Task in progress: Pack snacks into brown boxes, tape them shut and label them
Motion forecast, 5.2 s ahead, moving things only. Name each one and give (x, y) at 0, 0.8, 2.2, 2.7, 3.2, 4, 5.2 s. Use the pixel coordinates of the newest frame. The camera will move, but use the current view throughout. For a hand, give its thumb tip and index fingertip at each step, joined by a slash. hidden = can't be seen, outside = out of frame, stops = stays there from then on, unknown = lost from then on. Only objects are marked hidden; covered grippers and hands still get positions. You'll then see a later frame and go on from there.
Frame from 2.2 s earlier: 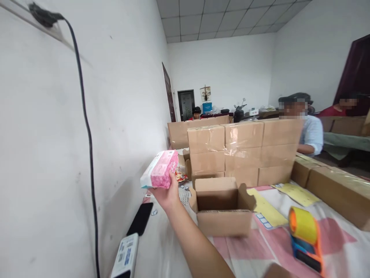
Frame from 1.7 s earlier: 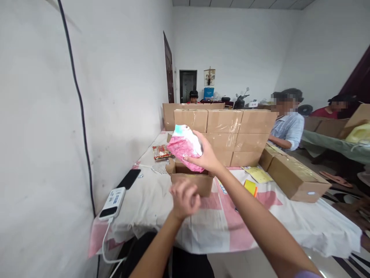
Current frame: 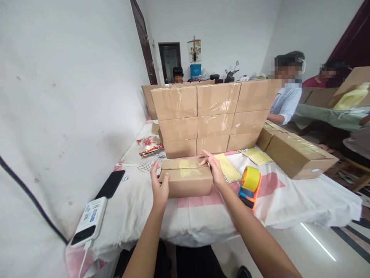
orange and blue tape dispenser with yellow roll: (250, 187) (250, 187) (249, 181) (253, 191) (254, 198) (250, 209) (267, 193)
left hand: (165, 172)/(159, 162) (191, 182)/(187, 170) (239, 211)/(240, 219) (252, 229)/(247, 233) (230, 208)/(221, 193) (237, 213)/(221, 179) (254, 228)/(244, 229)
right hand: (209, 155)/(203, 149) (268, 196)/(276, 187) (267, 171)/(251, 175) (268, 177)/(257, 182) (271, 184)/(253, 188) (249, 198)/(240, 192) (279, 181)/(261, 177)

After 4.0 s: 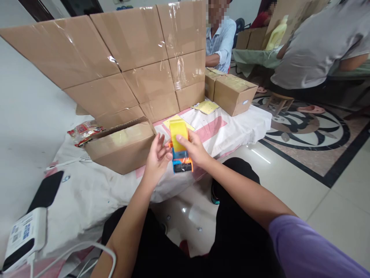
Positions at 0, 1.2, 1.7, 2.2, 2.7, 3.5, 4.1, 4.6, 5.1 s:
small brown cardboard box: (120, 147) (120, 147) (120, 147) (120, 147) (120, 147) (131, 149) stops
orange and blue tape dispenser with yellow roll: (180, 145) (199, 128) (233, 117) (191, 129) (189, 126) stops
strip of clear tape: hidden hidden hidden hidden (170, 151) (176, 140) (134, 146) (64, 117) (91, 126)
left hand: (173, 154)/(162, 133) (196, 161)/(193, 166) (170, 159)/(171, 162) (171, 159)/(174, 164) (165, 153)/(169, 156) (129, 145)/(127, 138) (132, 150)/(130, 142) (131, 148)/(134, 141) (133, 145)/(131, 138)
right hand: (177, 136)/(175, 136) (205, 111)/(196, 116) (246, 99)/(219, 108) (189, 122)/(191, 124) (171, 148)/(172, 148) (185, 138)/(187, 144) (134, 147)/(142, 152) (63, 107)/(77, 115) (88, 121)/(95, 119)

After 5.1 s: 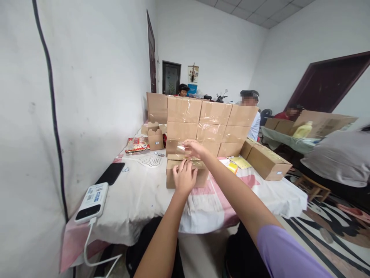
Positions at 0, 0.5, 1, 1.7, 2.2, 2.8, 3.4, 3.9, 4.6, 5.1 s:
small brown cardboard box: (187, 172) (184, 173) (184, 173) (185, 172) (188, 171) (189, 171) (189, 169) (189, 169) (194, 169) (194, 170)
yellow label sheet with blue-edged stickers: (215, 166) (215, 166) (215, 166) (215, 166) (215, 166) (215, 166) (215, 166) (217, 166) (221, 164) (228, 169)
strip of clear tape: (181, 148) (169, 153) (171, 154) (171, 157) hidden hidden hidden hidden hidden hidden
left hand: (195, 169)/(194, 163) (195, 167)/(192, 163) (194, 169)/(193, 164) (189, 167)/(191, 167) (180, 170)/(179, 162) (179, 171)/(179, 164) (181, 168)/(179, 162) (181, 170)/(178, 164) (189, 169)/(185, 163) (223, 189)/(220, 194)
right hand: (182, 145)/(185, 145) (171, 155)/(172, 155) (172, 154)/(174, 157) (172, 157)/(174, 158) (169, 157)/(174, 159) (172, 154)/(175, 155) (210, 168)/(212, 164) unknown

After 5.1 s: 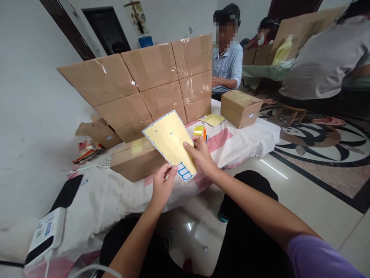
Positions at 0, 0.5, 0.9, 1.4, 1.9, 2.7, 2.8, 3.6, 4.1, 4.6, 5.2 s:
yellow label sheet with blue-edged stickers: (171, 144) (167, 150) (157, 148) (157, 147) (153, 150) (163, 149) (163, 149) (170, 145) hidden hidden (182, 135)
small blue-edged white label: (180, 167) (180, 167) (165, 161) (172, 162) (175, 160) hidden hidden hidden hidden hidden (183, 144)
left hand: (176, 166)/(177, 173) (165, 164)/(166, 171) (162, 162)/(163, 164) (170, 162)/(167, 161) (174, 162)/(170, 158) (172, 161)/(169, 159) (172, 160)/(170, 158) (169, 145)/(163, 142) unknown
right hand: (184, 144)/(189, 142) (176, 159)/(181, 147) (174, 162)/(174, 155) (173, 165)/(171, 160) (176, 161)/(174, 159) (178, 163)/(177, 165) (178, 165)/(177, 167) (163, 209)/(164, 204) (173, 182)/(173, 177) (177, 187)/(178, 183) (185, 145)/(185, 145)

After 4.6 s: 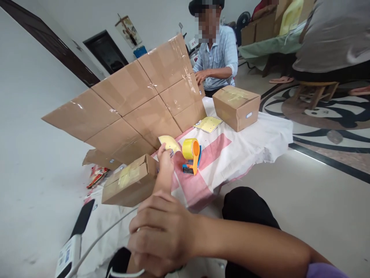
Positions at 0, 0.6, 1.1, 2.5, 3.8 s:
small blue-edged white label: hidden (155, 179) (168, 162) (163, 166) (159, 173)
right hand: (132, 252)/(134, 246) (160, 177)/(159, 177) (170, 162)/(168, 161) (166, 168)/(164, 165) (166, 176)/(161, 173)

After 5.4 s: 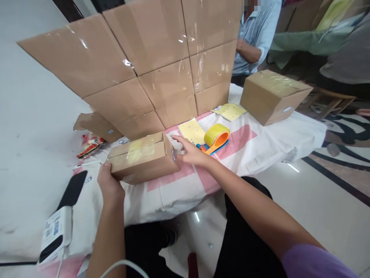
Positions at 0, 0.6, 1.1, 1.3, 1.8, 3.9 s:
small brown cardboard box: (143, 158) (152, 191) outside (300, 131) (283, 108) (273, 105)
left hand: (111, 163)/(114, 160) (105, 186)/(119, 170) (157, 185)/(165, 174) (161, 178)/(169, 170) (169, 180)/(176, 177) (177, 175)/(178, 180)
right hand: (175, 156)/(170, 137) (185, 235)/(183, 182) outside (312, 142)/(363, 126) (288, 114)/(324, 100) (262, 102)/(273, 78)

